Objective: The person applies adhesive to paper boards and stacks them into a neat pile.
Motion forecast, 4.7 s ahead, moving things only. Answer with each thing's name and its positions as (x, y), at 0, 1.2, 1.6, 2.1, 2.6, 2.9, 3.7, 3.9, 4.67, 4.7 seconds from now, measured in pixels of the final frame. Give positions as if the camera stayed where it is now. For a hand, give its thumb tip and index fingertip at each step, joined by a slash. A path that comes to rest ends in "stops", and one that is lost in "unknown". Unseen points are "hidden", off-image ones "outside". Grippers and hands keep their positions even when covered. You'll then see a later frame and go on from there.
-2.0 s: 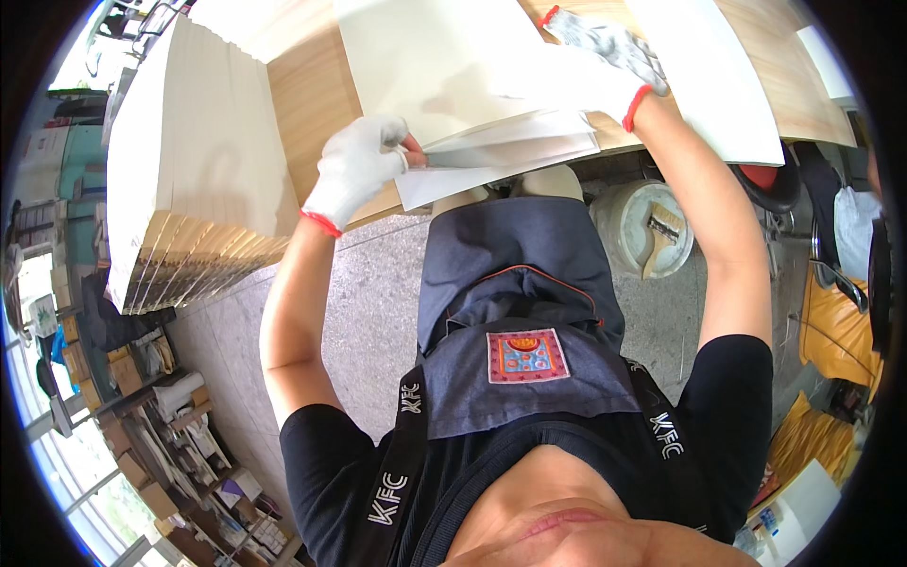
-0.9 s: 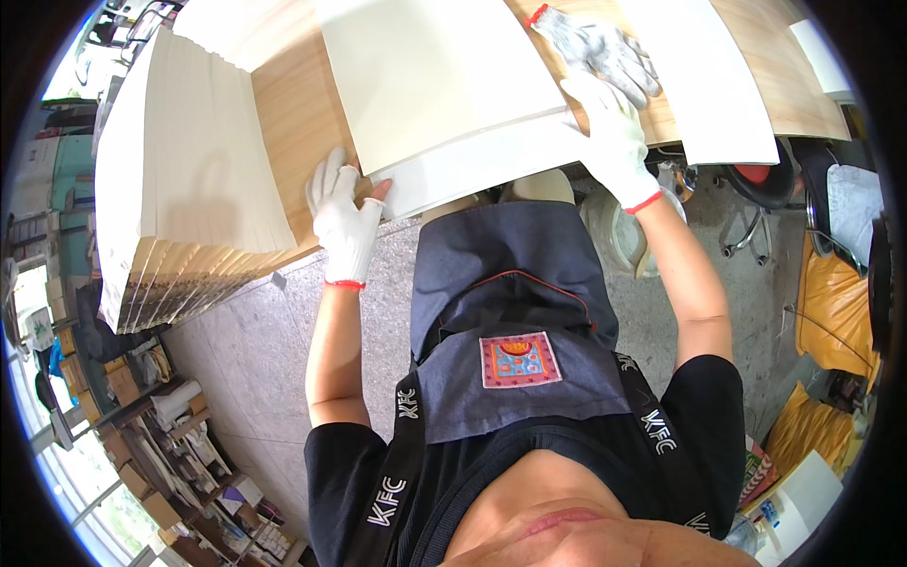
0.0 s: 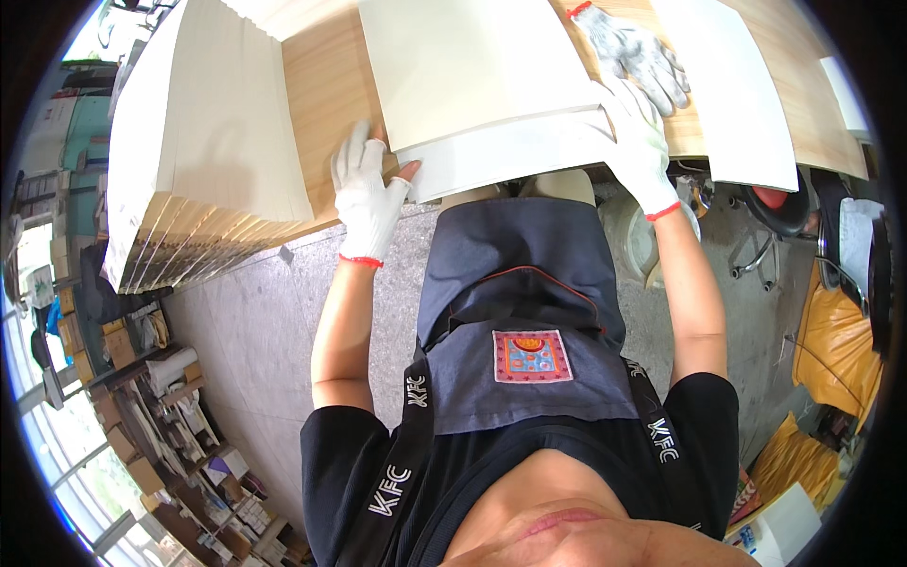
printed spine strip with white back: (499, 145) (517, 132) (494, 104) (492, 110) (491, 110) (479, 116) (491, 111) stops
loose grey glove with red cuff: (633, 52) (633, 52) (633, 52) (633, 52) (622, 47) (563, 112) (418, 137) (465, 126) (623, 84) (625, 73)
left hand: (414, 164)/(388, 141) (446, 159)/(462, 138) (436, 113)/(410, 114) (432, 113)/(469, 68) (454, 113)/(502, 85) (440, 113)/(509, 96) (442, 82)/(512, 90) (445, 83)/(515, 82) (456, 91)/(511, 89) (457, 91)/(515, 89)
right hand: (585, 125)/(597, 84) (540, 95)/(528, 79) (525, 93)/(527, 71) (530, 88)/(536, 78) (615, 44)/(613, 33) (588, 115)/(578, 103) (445, 146)/(435, 135) (487, 139)/(488, 125) (614, 88)/(606, 68) (614, 85)/(608, 65)

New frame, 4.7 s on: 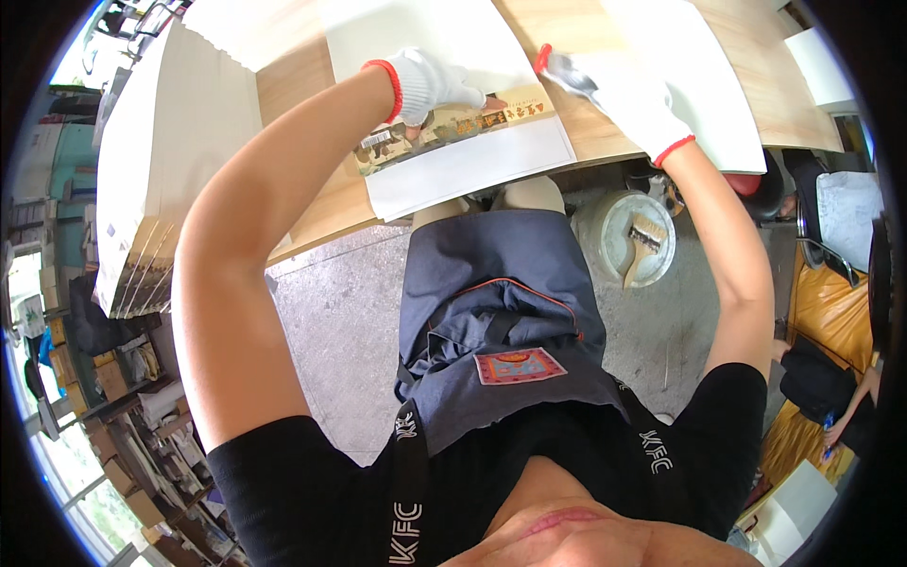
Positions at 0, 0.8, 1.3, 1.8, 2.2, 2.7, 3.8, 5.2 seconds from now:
cream paper book block: (428, 35) (415, 49) (407, 33) outside (103, 143) (125, 139) (115, 149) (115, 149)
cream paper book block: (697, 74) (697, 74) (697, 74) (697, 74) (697, 74) (697, 74) (720, 100) (514, 37)
printed spine strip with white back: (456, 126) (449, 119) (441, 93) (345, 81) (133, 184) (150, 180) hidden hidden
loose grey glove with red cuff: (578, 78) (576, 57) stops
left hand: (420, 111)/(475, 105) (374, 155)/(381, 148) (360, 120)/(371, 116) (203, 141)/(208, 106) (77, 281)/(84, 260) (102, 265)/(116, 258) (644, 98)/(649, 98) (373, 48)/(379, 27)
right hand: (571, 91)/(564, 72) (562, 88)/(532, 81) (505, 5)/(488, 31) outside (161, 68)/(182, 59) (175, 80)/(205, 66) (617, 222)/(605, 225) (617, 65)/(594, 50)

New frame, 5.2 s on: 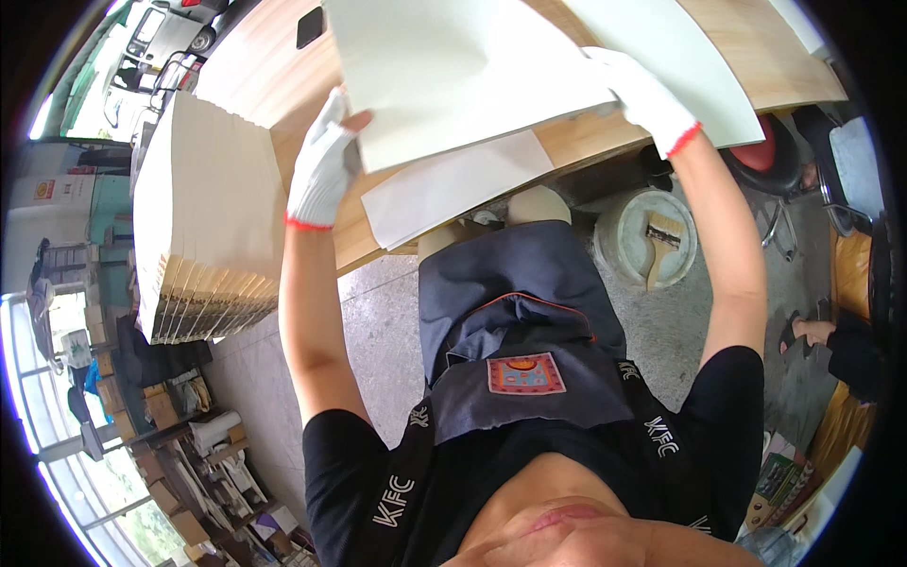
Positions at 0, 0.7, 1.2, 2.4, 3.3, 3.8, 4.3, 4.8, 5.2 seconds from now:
cream paper book block: (453, 71) (376, 120) (365, 126) stops
printed spine strip with white back: (456, 184) (460, 191) (458, 197) (459, 194) (459, 191) (456, 184) (467, 172) (443, 157) (444, 158)
left hand: (351, 104)/(357, 82) (387, 219)/(349, 195) (399, 227)/(366, 206) (397, 224)/(364, 203) (396, 220)/(362, 195) (401, 227)/(394, 215) (397, 205)/(391, 199) (399, 174)/(388, 177) (398, 183)/(381, 188)
right hand: (577, 65)/(557, 56) (530, 139)/(539, 97) (525, 161)/(532, 107) (524, 163)/(531, 102) (520, 162)/(533, 106) (525, 142)/(528, 100) (464, 135)/(473, 125) (476, 130)/(476, 122) (482, 132)/(483, 126)

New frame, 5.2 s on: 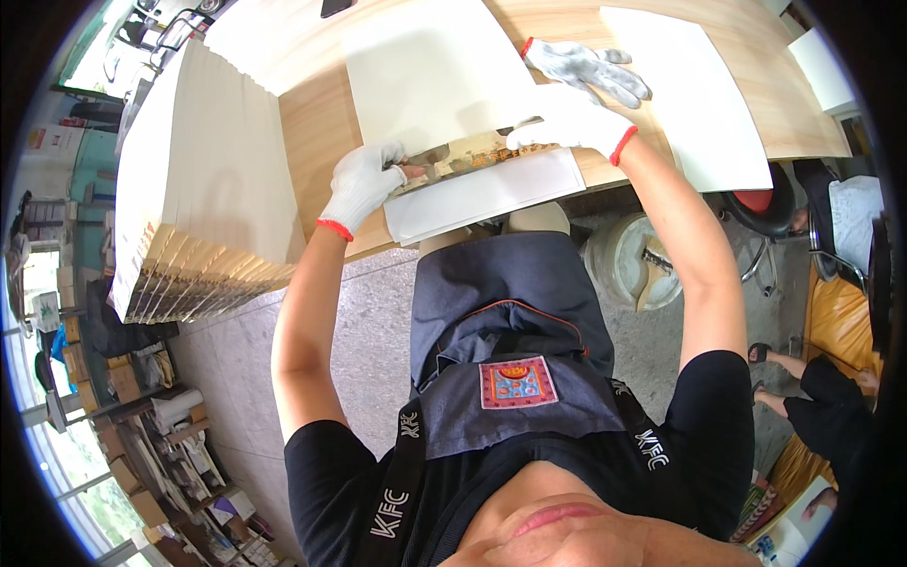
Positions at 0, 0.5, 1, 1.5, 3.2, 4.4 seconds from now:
printed spine strip with white back: (471, 156) (480, 192) (482, 194) (482, 191) (469, 153) (464, 161)
loose grey glove with red cuff: (587, 68) (587, 68) (587, 68) (587, 68) (587, 68) (546, 84)
left hand: (414, 174)/(395, 176) (393, 211)/(367, 195) (401, 218)/(378, 207) (401, 217)/(380, 205) (415, 164)/(397, 168) (418, 147)/(485, 141)
right hand: (515, 136)/(513, 130) (559, 150)/(577, 110) (549, 164)/(565, 123) (548, 165)/(564, 123) (516, 126)/(513, 131) (570, 105)/(555, 88)

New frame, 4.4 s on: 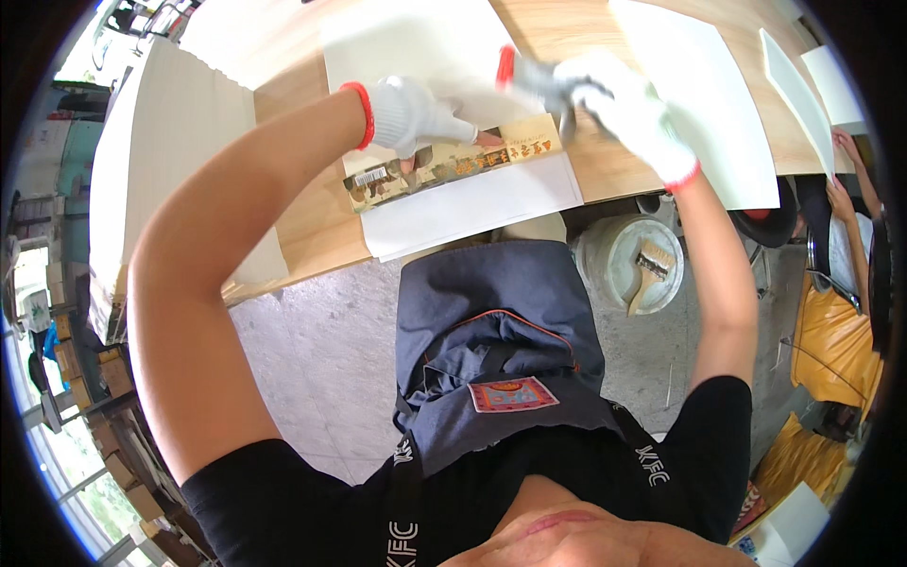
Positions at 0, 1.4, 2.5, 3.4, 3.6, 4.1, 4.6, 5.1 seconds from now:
cream paper book block: (422, 60) (422, 60) (426, 71) (247, 49) (80, 179) (116, 159) (100, 178) (100, 178)
cream paper book block: (709, 102) (709, 102) (709, 102) (709, 102) (709, 102) (709, 102) (709, 102) (722, 121)
printed spine strip with white back: (453, 162) (440, 168) (454, 139) (317, 161) (129, 206) (149, 186) hidden hidden
loose grey glove with red cuff: (550, 85) (523, 147) (616, 91) stops
left hand: (403, 148)/(477, 142) (401, 147)/(449, 136) (380, 173)/(379, 161) (170, 274)/(169, 232) (64, 340)/(60, 308) (108, 281)/(110, 268) (122, 362)/(89, 308) (677, 153)/(670, 141)
right hand: (574, 106)/(558, 87) (550, 154)/(532, 141) (574, 115)/(547, 96) outside (149, 66)/(152, 45) (143, 110)/(191, 97) (283, 196)/(293, 179) (585, 261)/(577, 265)

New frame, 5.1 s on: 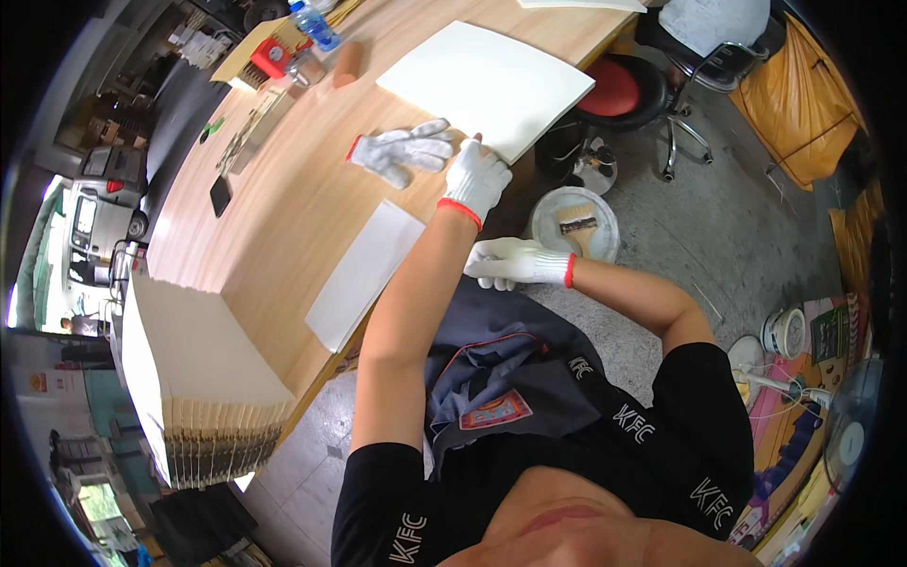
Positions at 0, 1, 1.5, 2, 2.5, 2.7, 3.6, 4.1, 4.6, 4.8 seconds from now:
cream paper book block: (485, 85) (409, 147) (302, 237) (291, 254) stops
printed spine strip with white back: (361, 274) (361, 274) (361, 274) (336, 292) stops
left hand: (476, 139)/(477, 135) (341, 177)/(335, 149) (296, 303)/(296, 290) (338, 334)/(304, 323) (342, 337)/(308, 324) (343, 338)/(306, 324) (341, 337)/(305, 322) (341, 337)/(304, 322) (353, 339)/(325, 311) (353, 342)/(331, 314)
right hand: (470, 266)/(479, 273) (517, 125)/(506, 129) (375, 185)/(389, 188) (396, 223)/(388, 185) (403, 235)/(392, 190) stops

